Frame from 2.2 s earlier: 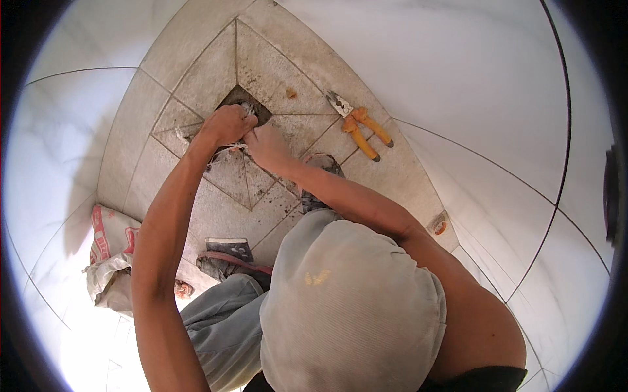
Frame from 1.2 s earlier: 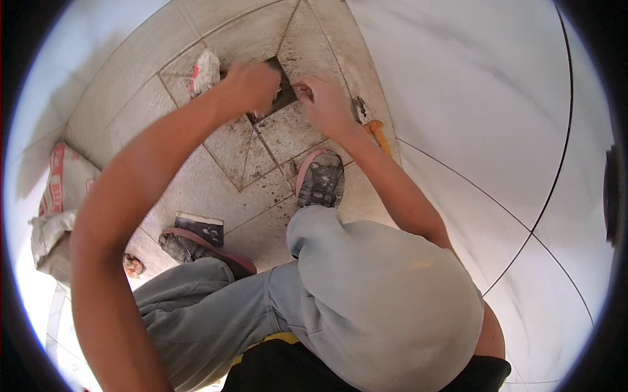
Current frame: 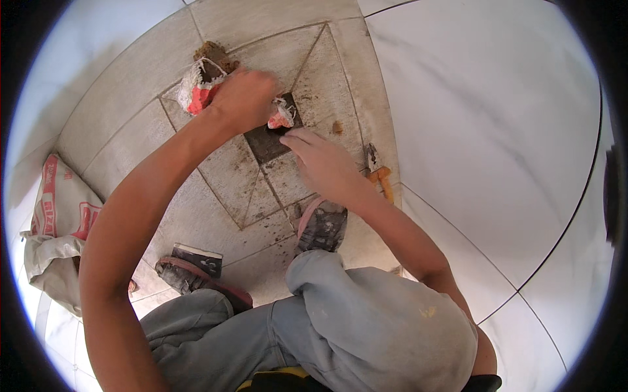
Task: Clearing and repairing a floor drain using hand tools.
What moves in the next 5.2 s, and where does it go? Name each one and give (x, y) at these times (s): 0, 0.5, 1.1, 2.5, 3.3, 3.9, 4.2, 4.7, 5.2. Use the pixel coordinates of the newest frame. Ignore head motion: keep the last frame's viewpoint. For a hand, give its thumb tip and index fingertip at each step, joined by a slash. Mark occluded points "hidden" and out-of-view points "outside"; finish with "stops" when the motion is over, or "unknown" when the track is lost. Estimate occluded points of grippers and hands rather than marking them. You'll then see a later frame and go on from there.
white and red woven sack strip: (202, 86) (197, 97) (274, 142) (268, 164) (267, 153) (329, 199) (317, 214) (323, 221) (265, 205)
left hand: (267, 105)/(267, 97) (257, 118)/(266, 106) (263, 176)/(255, 167) (270, 150)/(242, 130) (248, 156)/(234, 153) (318, 171)/(310, 174) (308, 188)/(304, 186) (314, 206)/(310, 202) (254, 189)/(249, 169)
right hand: (300, 156)/(290, 143) (308, 132)/(304, 119) (307, 126)/(304, 118) (287, 121)/(287, 114) (292, 121)/(295, 121) (271, 145)/(303, 137) (279, 152)/(296, 143) (291, 161)/(310, 162) (281, 160)/(280, 166)

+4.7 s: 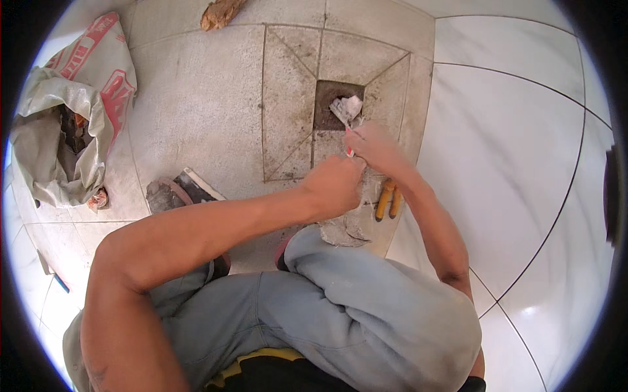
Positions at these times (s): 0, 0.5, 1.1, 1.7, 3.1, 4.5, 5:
white and red woven sack strip: (351, 201) (305, 167) (286, 161) (285, 143) (288, 141) (189, 229) (133, 149)
orange-handled pliers: (389, 194) (389, 194) (389, 194) (389, 194) (327, 161) (267, 182) (338, 240)
left hand: (351, 183)/(348, 180) (308, 146)/(306, 129) (329, 125)/(317, 124) (317, 119)/(308, 125) (339, 127)/(325, 137) (258, 173)/(254, 164) (161, 63)/(162, 91)
right hand: (346, 139)/(355, 149) (338, 134)/(327, 142) (308, 133)/(303, 139) (345, 145)/(359, 142) (321, 161)/(312, 157) (253, 213)/(259, 210) (339, 265)/(332, 261)

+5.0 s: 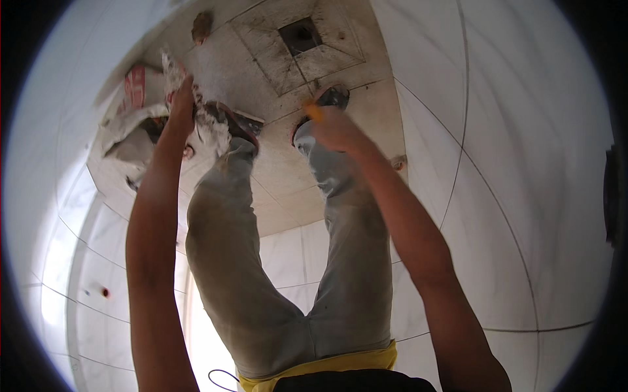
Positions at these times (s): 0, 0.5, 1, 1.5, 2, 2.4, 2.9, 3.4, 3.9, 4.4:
white and red woven sack strip: (201, 110) (205, 76) (215, 85) stops
orange-handled pliers: (313, 110) (389, 67) (388, 54) (390, 61) (385, 60) (386, 66) stops
left hand: (194, 74)/(201, 82) (216, 79)/(199, 85) (311, 32)/(317, 28) (317, 22)/(318, 19) (242, 29)/(237, 29) (166, 69)/(161, 69) (200, 69)/(195, 68) (176, 104)/(171, 101) (122, 143)/(116, 139) (284, 48)/(294, 41)
right hand: (318, 123)/(319, 124) (397, 87)/(398, 85) (386, 71)/(388, 69) (387, 79)/(389, 74) (385, 75)/(391, 70) (382, 81)/(391, 76) (341, 58)/(339, 55) (316, 84)/(318, 82) (253, 106)/(249, 107) (313, 107)/(312, 107)

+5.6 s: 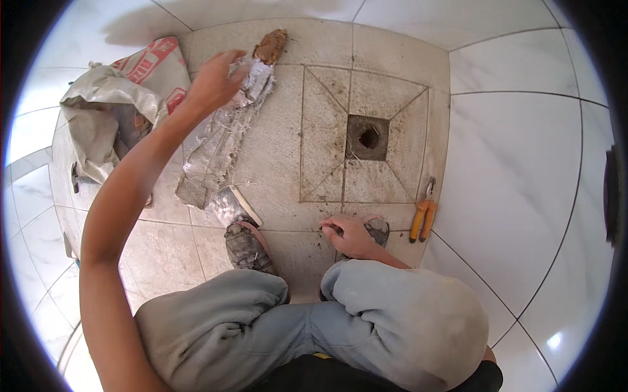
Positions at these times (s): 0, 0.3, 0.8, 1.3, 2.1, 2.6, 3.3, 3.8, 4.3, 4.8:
white and red woven sack strip: (224, 132) (224, 132) (224, 132) (224, 132) (224, 135) (192, 82) (74, 102) (94, 139) (196, 48) (323, 81)
crumpled brown paper wad: (271, 46) (274, 28) (240, 29) (98, 123) (208, 61) stops
left hand: (247, 67)/(243, 49) (273, 33)/(264, 24) (230, 40)/(230, 27) (85, 139)/(92, 118) (239, 79)/(228, 62) (93, 27)/(106, 13) (77, 109)/(79, 97) (110, 120)/(118, 87) (119, 73)/(121, 65) (288, 107)/(288, 101)
right hand: (327, 231)/(323, 224) (328, 224)/(326, 221) (323, 225)/(321, 220) (333, 224)/(335, 223) (332, 217)/(334, 216) (333, 166)/(336, 144) (123, 51)/(108, 45) (163, 69)/(144, 68) (326, 107)/(311, 99) (342, 80)/(332, 64)

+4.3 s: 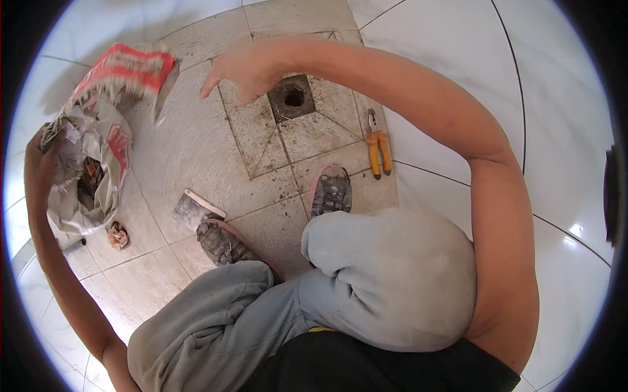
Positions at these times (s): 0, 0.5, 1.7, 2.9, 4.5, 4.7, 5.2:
white and red woven sack strip: (116, 83) (215, 59) (201, 50) (228, 4) (234, 8) (204, 13) (245, 13)
left hand: (66, 131)/(66, 124) (201, 97)/(203, 94) (193, 87)/(192, 68) (204, 57)/(192, 36) (218, 39)/(203, 32) (224, 31)/(206, 34) (221, 17)/(222, 21)
right hand: (232, 82)/(219, 82) (234, 54)/(229, 47) (208, 68)/(205, 57) (213, 47)/(220, 39) (227, 28)/(222, 38) (217, 43)/(213, 39) (245, 27)/(235, 36)

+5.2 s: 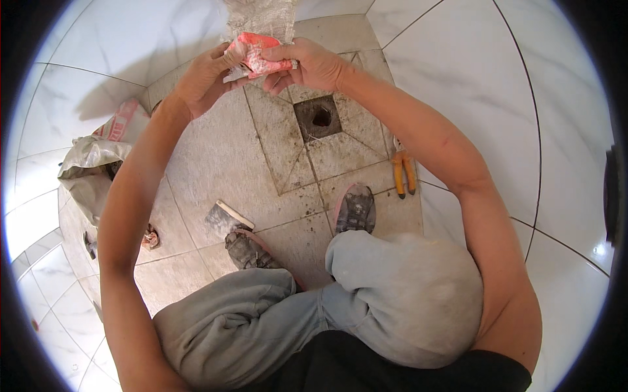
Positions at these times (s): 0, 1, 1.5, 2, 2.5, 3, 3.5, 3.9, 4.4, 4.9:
white and red woven sack strip: (260, 47) (313, 64) (295, 58) (308, 46) (328, 79) (324, 95) (321, 107) (332, 118) (344, 119) (335, 109)
left hand: (242, 45)/(245, 46) (319, 77)/(302, 77) (307, 75)/(307, 70) (323, 48)/(319, 50) (321, 98)/(323, 69) (323, 115)/(321, 88) (313, 116)/(318, 92) (312, 121)/(328, 104) (317, 118)/(333, 108) (321, 121)/(318, 107)
right hand: (265, 55)/(258, 62) (323, 76)/(329, 66) (311, 81)/(312, 68) (315, 73)/(320, 47) (317, 99)/(318, 81) (328, 110)/(332, 97) (341, 96)/(339, 87) (336, 109)/(335, 100) (346, 113)/(341, 106) (345, 104)/(345, 101)

